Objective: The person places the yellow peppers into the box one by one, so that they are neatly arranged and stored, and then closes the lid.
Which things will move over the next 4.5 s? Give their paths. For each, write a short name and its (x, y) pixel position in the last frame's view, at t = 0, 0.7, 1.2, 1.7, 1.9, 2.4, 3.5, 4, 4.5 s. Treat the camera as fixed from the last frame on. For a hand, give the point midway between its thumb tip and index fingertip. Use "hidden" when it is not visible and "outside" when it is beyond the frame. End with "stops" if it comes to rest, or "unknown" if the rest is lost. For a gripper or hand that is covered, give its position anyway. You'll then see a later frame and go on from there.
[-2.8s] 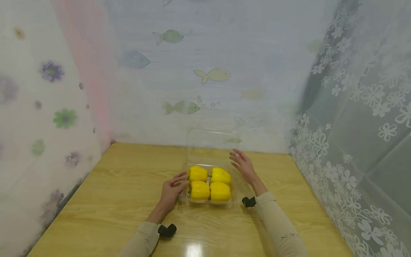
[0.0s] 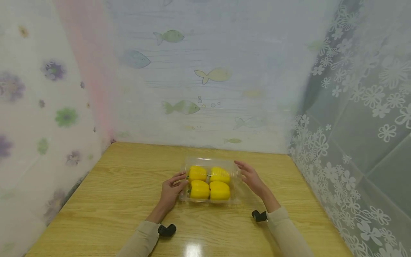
left hand: (185, 179) (181, 176) (181, 176) (179, 174) (180, 176) (179, 181) (182, 188) stops
right hand: (235, 166) (234, 178) (235, 182) (234, 184) (235, 185) (236, 188) (235, 189) stops

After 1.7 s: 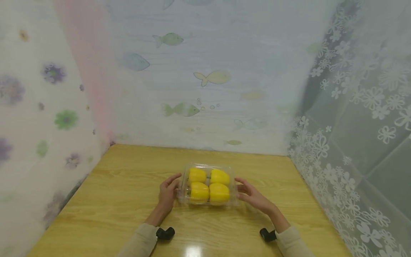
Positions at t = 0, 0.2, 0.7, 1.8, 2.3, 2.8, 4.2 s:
left hand: (178, 176) (179, 178) (179, 183) (181, 190) stops

